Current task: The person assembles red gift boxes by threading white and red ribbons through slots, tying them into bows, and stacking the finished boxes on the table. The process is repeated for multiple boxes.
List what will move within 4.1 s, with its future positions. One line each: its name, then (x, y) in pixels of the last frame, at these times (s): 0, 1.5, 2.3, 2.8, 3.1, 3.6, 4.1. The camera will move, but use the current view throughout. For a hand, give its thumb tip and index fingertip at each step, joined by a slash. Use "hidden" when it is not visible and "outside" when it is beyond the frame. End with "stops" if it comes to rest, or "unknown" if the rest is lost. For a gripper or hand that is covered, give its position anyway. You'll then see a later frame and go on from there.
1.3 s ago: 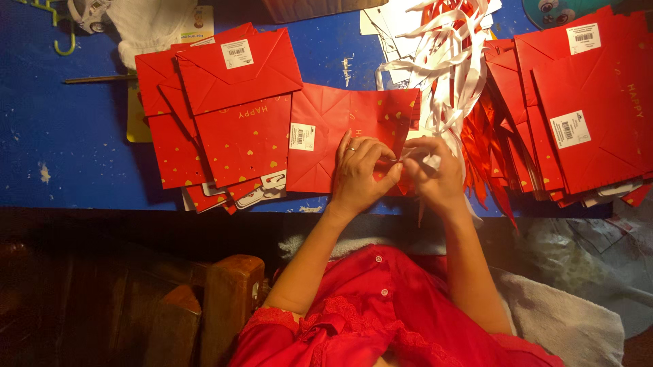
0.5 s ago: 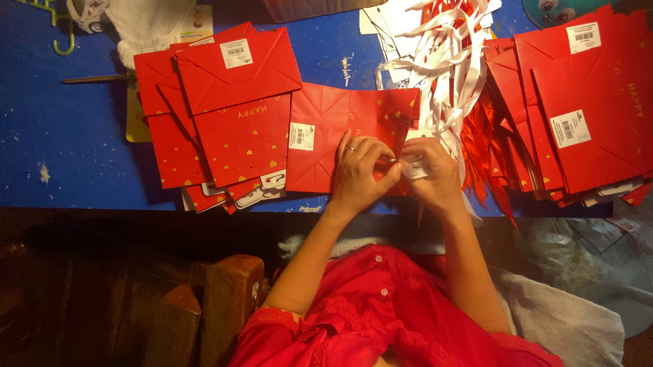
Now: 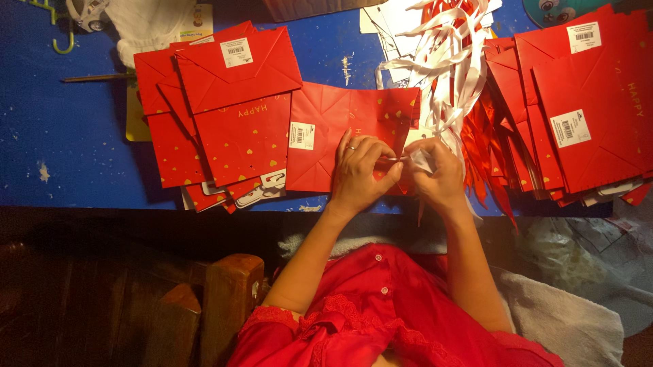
right hand: (411, 162)/(412, 151) (416, 163)/(413, 154) (414, 168)/(405, 150) (418, 167)/(402, 153) (423, 168)/(412, 156) (417, 173)/(408, 159) (420, 173)/(415, 156)

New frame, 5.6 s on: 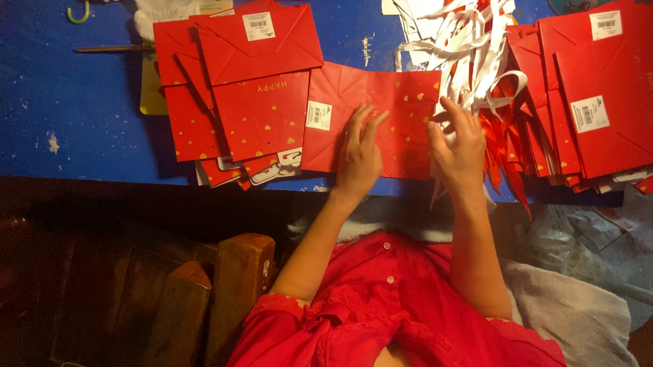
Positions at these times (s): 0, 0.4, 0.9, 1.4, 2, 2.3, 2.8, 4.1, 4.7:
red paper gift bag: (373, 121) (389, 111) (411, 149) (418, 150) (434, 159) (312, 72) (243, 70) stops
left hand: (372, 140)/(383, 109) (365, 145)/(366, 133) (400, 209)/(407, 222) (416, 203)/(426, 200) (417, 174)/(412, 160) (390, 166)/(362, 148) (382, 171)/(384, 158) (508, 141)/(539, 126) (506, 149)/(542, 104)
right hand: (425, 125)/(439, 100) (437, 137)/(439, 141) (447, 162)/(447, 156) (451, 163)/(450, 145) (528, 137)/(534, 124) (403, 128)/(398, 122) (411, 162)/(398, 153) (529, 183)/(521, 170) (519, 180)/(512, 168)

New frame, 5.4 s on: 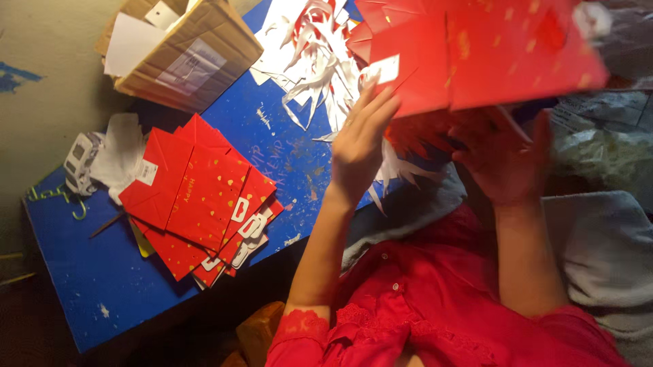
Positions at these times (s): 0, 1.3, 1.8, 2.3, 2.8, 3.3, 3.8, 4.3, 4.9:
red paper gift bag: (480, 56) (311, 165) (312, 168) (308, 173) (320, 176) stops
red ribbon: hidden hidden (355, 149) (349, 167) (358, 169) (377, 139) (356, 167) (361, 173) (363, 178)
left hand: (378, 118)/(390, 102) (356, 135)/(353, 136) (343, 140)/(342, 142) (339, 163)/(340, 162) (348, 171)/(349, 171) (331, 171)/(334, 172) (345, 165)/(347, 165) (350, 156)/(349, 154) (355, 153)/(350, 151)
right hand: (542, 107)/(479, 95) (382, 159)/(371, 143) (359, 131)/(350, 114) (348, 156)/(343, 145) (368, 150)/(371, 153) (409, 129)/(370, 124) (363, 151)/(357, 139) (365, 151)/(365, 142) (367, 150)/(366, 141)

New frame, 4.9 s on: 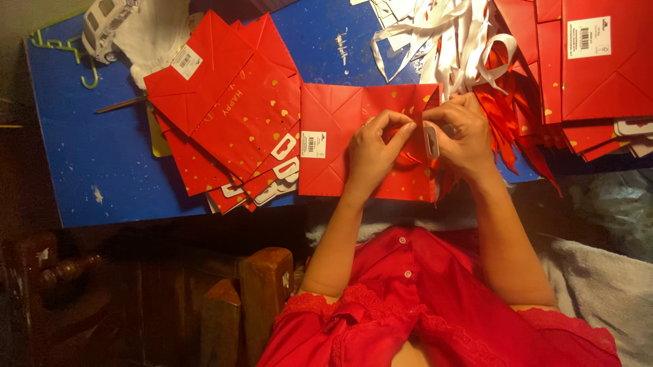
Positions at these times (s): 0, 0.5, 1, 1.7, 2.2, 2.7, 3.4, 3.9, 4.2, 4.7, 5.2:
left hand: (411, 125)/(405, 120) (408, 123)/(401, 114) (399, 119)/(396, 120) (396, 114)/(392, 112) (402, 118)/(397, 117) (406, 123)/(400, 120) (403, 118)/(400, 116) (404, 118)/(400, 117) (395, 116)/(391, 117) (408, 123)/(402, 122) (411, 126)/(404, 118)

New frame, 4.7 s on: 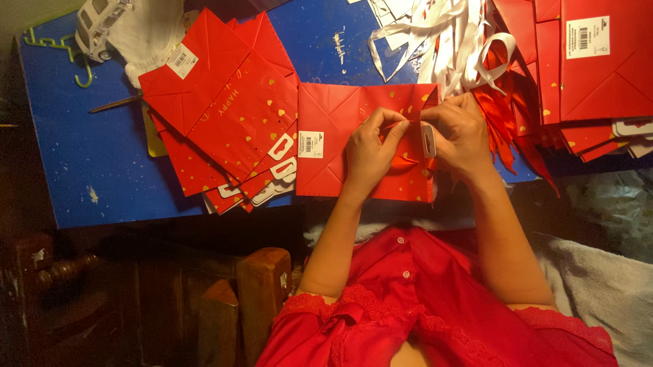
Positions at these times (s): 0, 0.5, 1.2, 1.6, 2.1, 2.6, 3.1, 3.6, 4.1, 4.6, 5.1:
red paper gift bag: (365, 141) (366, 141) (367, 140) (367, 139) (363, 142) (352, 129) (347, 120) stops
red ribbon: (402, 157) (403, 158) (402, 156) (403, 155) (396, 156) (358, 114) (352, 107) stops
left hand: (406, 122)/(400, 121) (409, 125)/(402, 117) (408, 126)/(400, 121) (411, 131)/(408, 116) (397, 132)/(380, 114) (396, 138)/(391, 132) (400, 133)/(392, 131) (399, 133)/(391, 130) (400, 132)/(394, 129) stops

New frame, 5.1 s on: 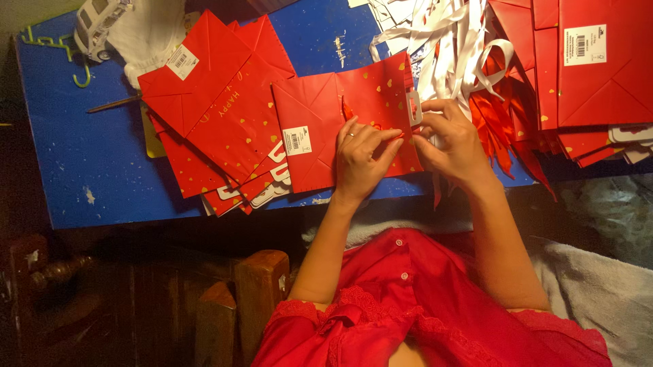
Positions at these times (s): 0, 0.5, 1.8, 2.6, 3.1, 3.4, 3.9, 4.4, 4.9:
red ribbon: (352, 113) (394, 136) (416, 143) (402, 135) (406, 135) (407, 138) stops
left hand: (400, 140)/(397, 133) (402, 144)/(388, 148) (400, 141)/(393, 138) (398, 140)/(393, 137) (401, 140)/(395, 129) (415, 151)/(396, 134) (402, 143)/(391, 138) stops
right hand: (416, 138)/(414, 123) (428, 115)/(431, 109) (427, 122)/(427, 116) (426, 127)/(428, 121) (420, 138)/(417, 125) (413, 146)/(413, 132) (417, 140)/(417, 134) (417, 135)/(417, 118) (414, 139)/(414, 131)

